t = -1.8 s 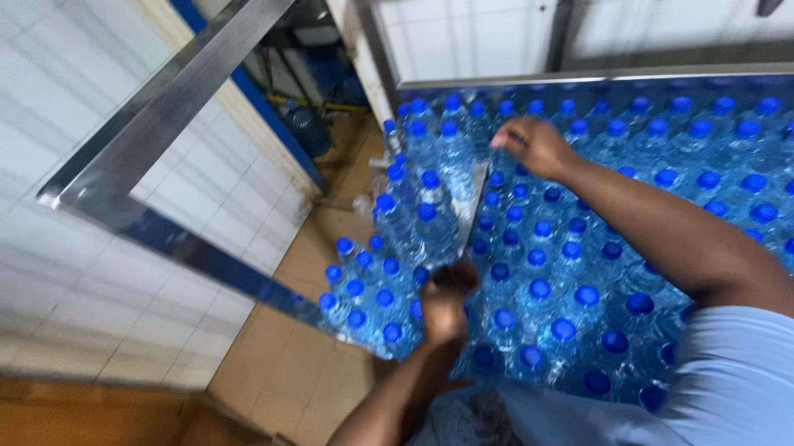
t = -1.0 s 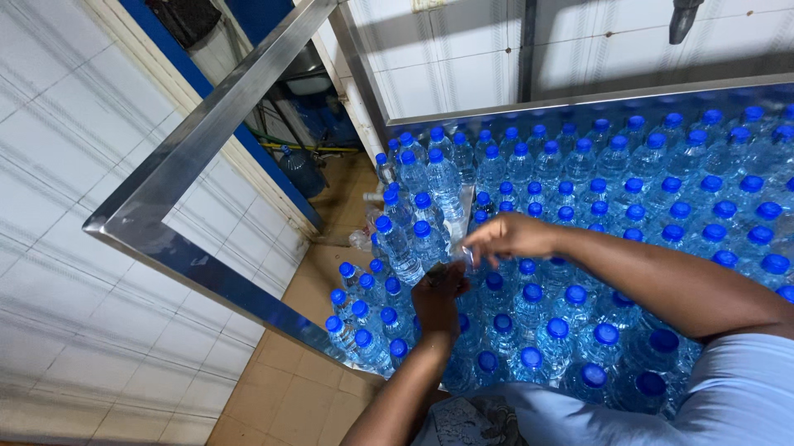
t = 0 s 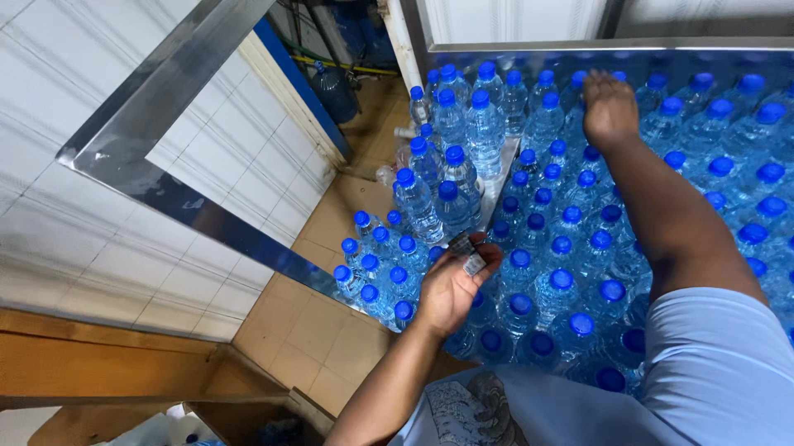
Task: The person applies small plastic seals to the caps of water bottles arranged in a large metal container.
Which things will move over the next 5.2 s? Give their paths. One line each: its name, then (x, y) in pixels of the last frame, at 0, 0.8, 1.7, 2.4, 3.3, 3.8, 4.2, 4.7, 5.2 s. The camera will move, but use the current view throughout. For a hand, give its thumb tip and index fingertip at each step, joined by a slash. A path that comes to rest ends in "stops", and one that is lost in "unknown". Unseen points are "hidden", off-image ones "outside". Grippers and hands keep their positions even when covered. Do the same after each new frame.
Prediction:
stack of clear plastic seals: (466, 251) (506, 299) outside (465, 353) (479, 261) (503, 293) (458, 267) (438, 255) (432, 241)
clear plastic seal: hidden hidden hidden (485, 378) (501, 272) (605, 82) (603, 73) hidden hidden
left hand: (467, 256)/(480, 238) (509, 288)/(526, 280) outside (476, 366)/(486, 349) (495, 262)/(496, 256) (516, 299)/(530, 292) (467, 272)/(476, 262) (450, 259)/(447, 251) (451, 240)/(439, 234)
right hand: (585, 93)/(584, 71) (489, 335)/(507, 336) outside (476, 381)/(492, 369) (523, 276)/(504, 264) (593, 83)/(606, 70) (596, 74)/(599, 69) (547, 75)/(575, 36) (448, 238)/(444, 233)

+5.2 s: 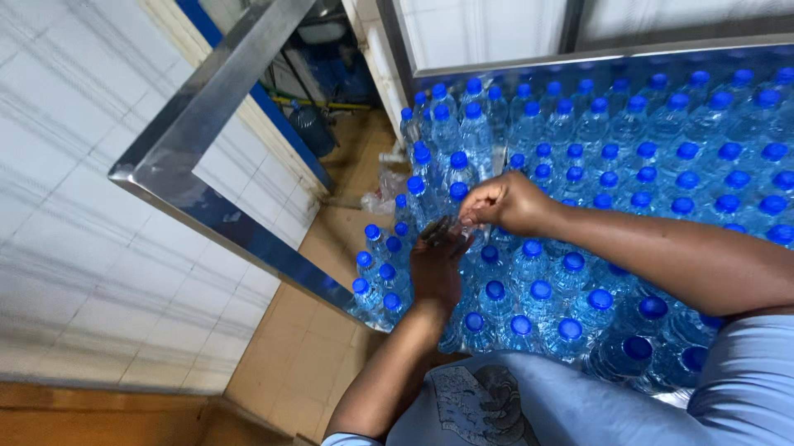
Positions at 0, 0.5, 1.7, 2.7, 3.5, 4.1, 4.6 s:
stack of clear plastic seals: (444, 232) (465, 227) (444, 225) (479, 264) (498, 287) (463, 270) (482, 310)
clear plastic seal: (465, 224) (481, 222) (484, 130) (511, 100) hidden hidden hidden
left hand: (462, 227)/(450, 224) (483, 222)/(474, 215) (448, 221)/(444, 217) (490, 265)/(503, 265) (516, 288)/(516, 285) (467, 264)/(468, 261) (499, 313)/(500, 304)
right hand: (463, 222)/(459, 217) (506, 216)/(483, 218) (478, 131)/(486, 121) (504, 104)/(502, 98) (490, 99)/(504, 79) (468, 197)/(468, 192) (496, 331)/(510, 308)

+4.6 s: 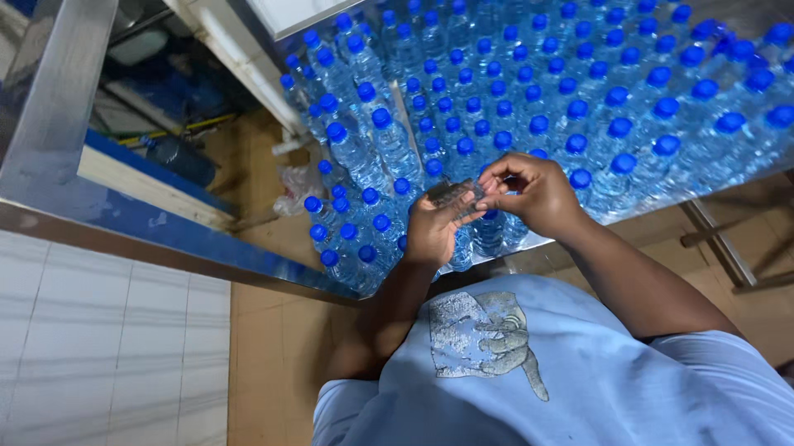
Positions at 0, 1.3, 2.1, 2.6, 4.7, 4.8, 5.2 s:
stack of clear plastic seals: (457, 197) (409, 188) (406, 182) (430, 171) hidden hidden (394, 174)
clear plastic seal: (480, 192) (431, 131) hidden hidden hidden hidden hidden
clear plastic seal: hidden hidden hidden (437, 150) (424, 117) (425, 120) hidden
left hand: (471, 194)/(468, 187) (416, 188)/(409, 182) (413, 178)/(404, 178) (434, 159)/(423, 162) unknown
right hand: (478, 205)/(481, 179) (441, 135)/(427, 130) (438, 145)/(422, 140) (441, 146)/(437, 147) (426, 124)/(423, 123) (428, 126)/(419, 121) (428, 107)/(414, 113)

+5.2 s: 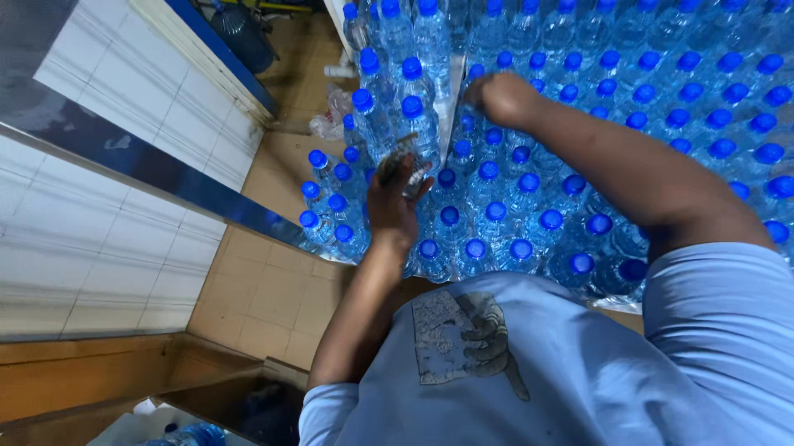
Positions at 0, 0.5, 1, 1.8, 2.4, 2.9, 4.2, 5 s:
stack of clear plastic seals: (401, 165) (412, 164) (430, 164) (429, 178) (421, 170) (423, 172) (423, 195) (421, 200)
clear plastic seal: hidden (449, 108) (449, 153) (490, 86) hidden hidden hidden hidden
clear plastic seal: hidden hidden hidden hidden hidden (437, 159) (477, 72) hidden
left hand: (408, 161)/(400, 155) (419, 159)/(413, 161) (443, 157)/(437, 155) (439, 169)/(433, 170) (433, 166)/(426, 169) (434, 163)/(425, 165) (436, 187)/(437, 182) (433, 194)/(430, 187)
right hand: (478, 103)/(461, 103) (454, 126)/(447, 106) (452, 151)/(448, 141) (483, 90)/(481, 82) (455, 106)/(463, 83) (438, 166)/(433, 156) (480, 62)/(474, 62) (486, 68)/(485, 64)

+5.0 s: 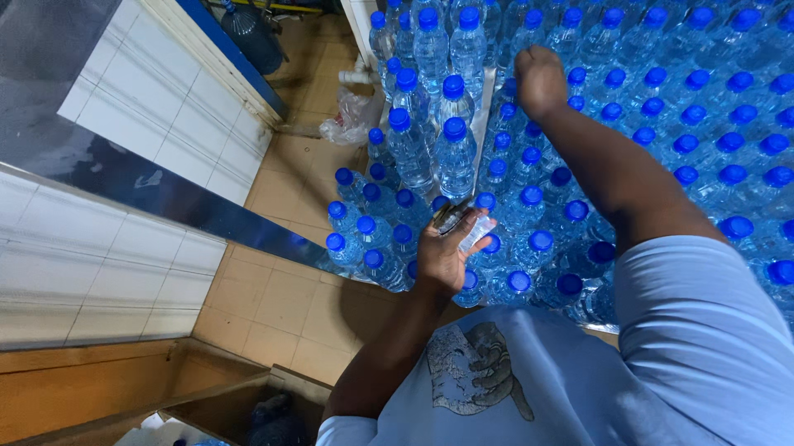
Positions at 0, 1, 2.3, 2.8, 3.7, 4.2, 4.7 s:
stack of clear plastic seals: (460, 222) (473, 208) (475, 220) (490, 221) (526, 224) (525, 229) (533, 239)
clear plastic seal: hidden (497, 192) (521, 154) hidden hidden hidden hidden
clear plastic seal: hidden hidden hidden hidden (556, 228) (553, 177) (554, 189)
left hand: (474, 217)/(469, 207) (488, 209)/(479, 200) (494, 209)/(485, 206) (497, 210)/(488, 199) (548, 218)/(534, 211) (546, 219)/(533, 216) (551, 232)/(543, 226)
right hand: (521, 80)/(521, 75) (501, 192)/(494, 175) (519, 158)/(519, 154) (532, 186)/(516, 161) (592, 211)/(565, 220) (554, 181)/(548, 177) (564, 201)/(548, 186)

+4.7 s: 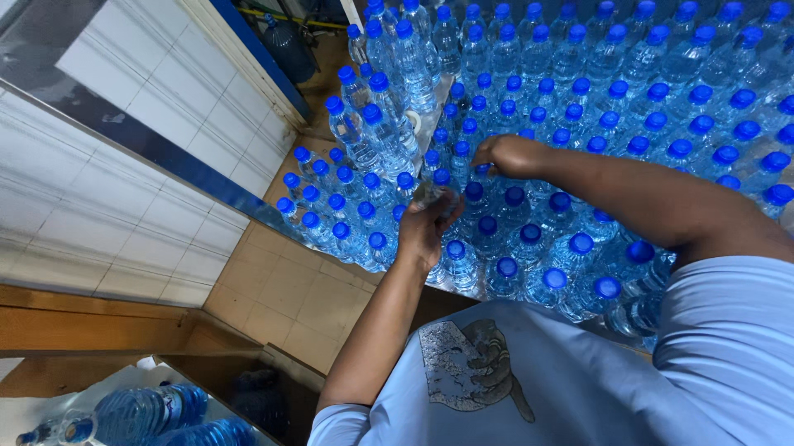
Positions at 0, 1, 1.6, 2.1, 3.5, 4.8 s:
stack of clear plastic seals: (433, 198) (463, 198) (452, 210) (450, 208) (450, 193) (447, 193)
clear plastic seal: hidden (489, 191) (498, 143) hidden hidden hidden
clear plastic seal: hidden hidden hidden hidden (472, 175) (466, 112)
left hand: (447, 192)/(444, 188) (487, 198)/(472, 190) (468, 202)/(458, 196) (468, 199)/(454, 193) (462, 192)/(457, 186) (456, 186)/(451, 177)
right hand: (488, 179)/(475, 166) (498, 190)/(490, 184) (502, 143)/(492, 139) (493, 129)/(494, 124) (482, 158)/(471, 161) (473, 118)/(463, 111)

